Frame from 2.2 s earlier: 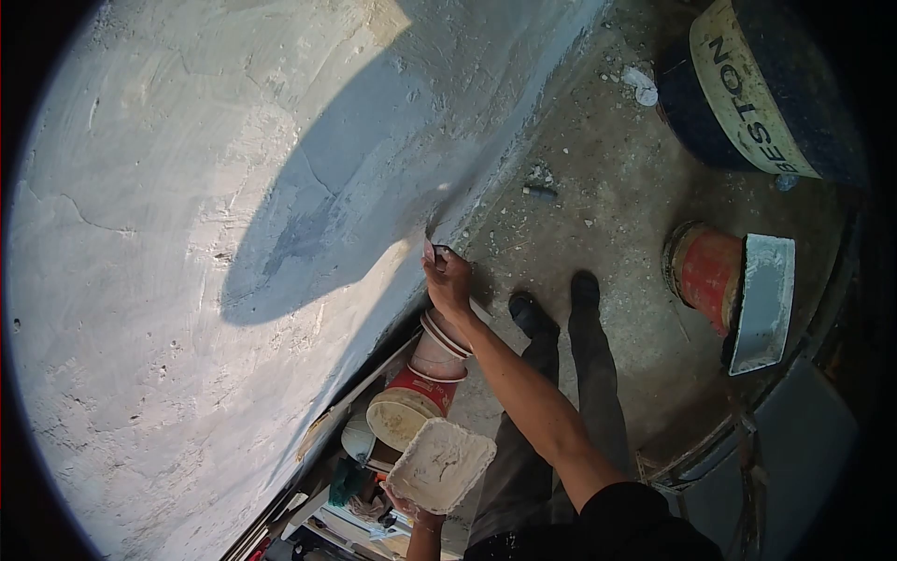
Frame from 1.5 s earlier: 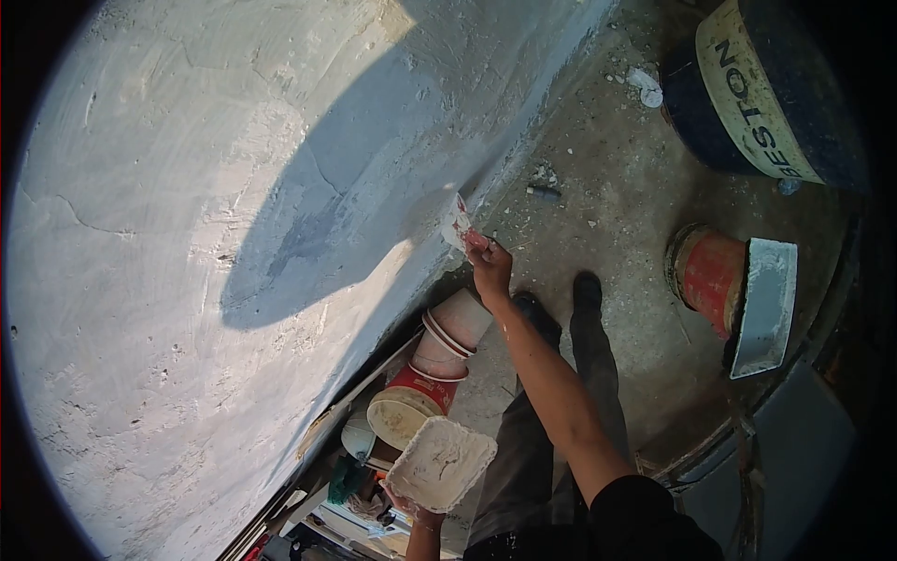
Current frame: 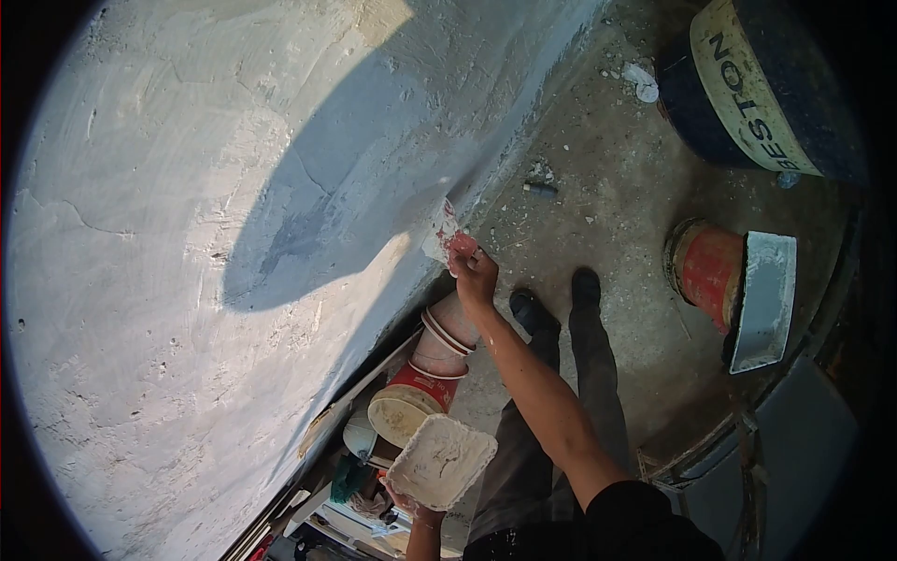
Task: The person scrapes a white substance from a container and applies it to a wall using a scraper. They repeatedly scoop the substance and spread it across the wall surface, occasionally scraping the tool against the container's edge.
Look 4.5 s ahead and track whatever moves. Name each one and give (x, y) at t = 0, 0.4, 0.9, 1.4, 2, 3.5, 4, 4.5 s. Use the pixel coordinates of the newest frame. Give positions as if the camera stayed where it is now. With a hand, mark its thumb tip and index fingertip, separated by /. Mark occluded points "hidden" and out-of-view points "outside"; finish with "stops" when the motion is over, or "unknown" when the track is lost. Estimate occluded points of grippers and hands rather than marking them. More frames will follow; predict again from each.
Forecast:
red putty scraper: (448, 236) (437, 240) (403, 256) (459, 234) (438, 238) (423, 256) (443, 240) (426, 248)
right hand: (453, 253)/(454, 245) (434, 251)/(432, 252) (394, 267)/(399, 268) (467, 247)/(469, 240) (443, 253)/(442, 247) (424, 278)/(424, 272) (442, 254)/(440, 248) (423, 265)/(423, 266)

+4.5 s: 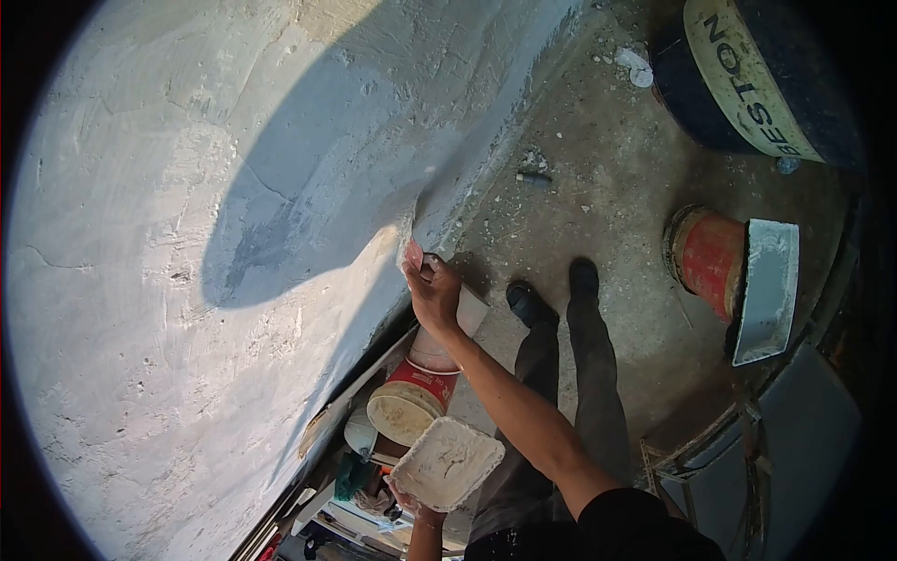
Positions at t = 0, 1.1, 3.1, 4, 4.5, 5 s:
red putty scraper: (411, 245) (418, 248) (414, 264) (433, 231) (391, 259) (422, 230)
right hand: (408, 264)/(408, 265) (422, 265)/(420, 260) (427, 281)/(427, 274) (443, 244)/(442, 237) (400, 276)/(400, 272) (414, 246)/(417, 243)

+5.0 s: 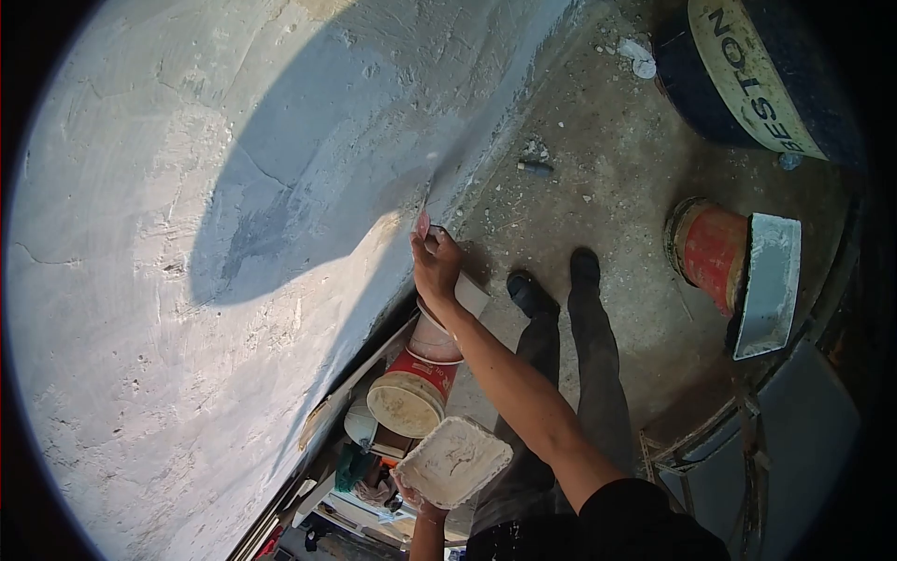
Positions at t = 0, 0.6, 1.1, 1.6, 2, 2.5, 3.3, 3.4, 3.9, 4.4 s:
red putty scraper: (423, 219) (444, 238) (434, 234) (423, 215) (438, 222) (448, 227) (725, 468) (743, 508) hidden hidden
white rectangular putty container: hidden (455, 460) (454, 461) (453, 461) (453, 459) (452, 458) (494, 497) (519, 522) (732, 532) hidden
right hand: (415, 235)/(418, 232) (448, 252)/(448, 246) (443, 235)/(445, 232) (424, 211)/(423, 214) (447, 221)/(447, 218) (453, 235)/(456, 229) (745, 488)/(753, 455) (757, 525)/(771, 492) unknown

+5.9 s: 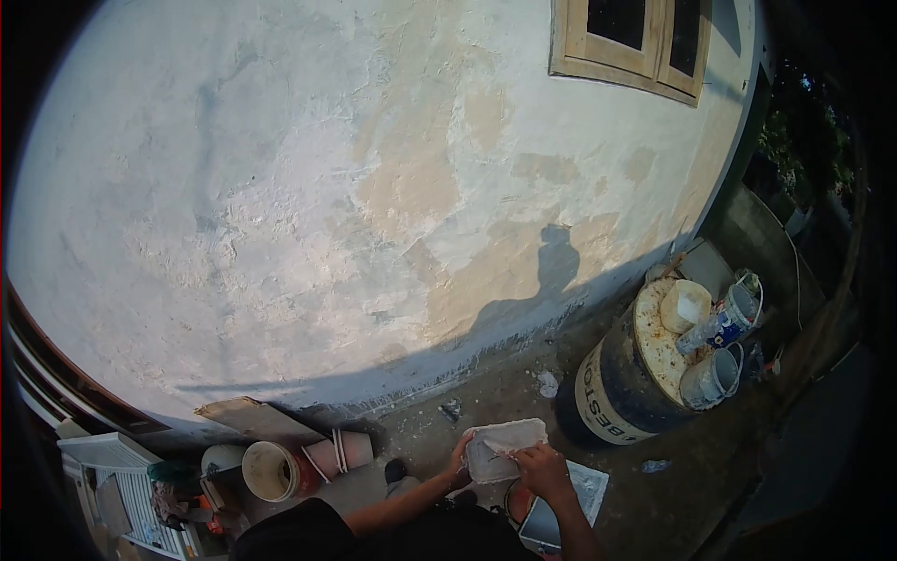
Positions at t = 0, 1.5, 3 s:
red putty scraper: (506, 450) (480, 450) (627, 340)
white rectangular putty container: (505, 450) (489, 442) (619, 322)
left hand: (470, 433)/(494, 435) (449, 428)/(473, 426) (597, 300)/(614, 311)
right hand: (521, 465)/(515, 456) (500, 459)/(493, 454) (639, 350)/(634, 354)

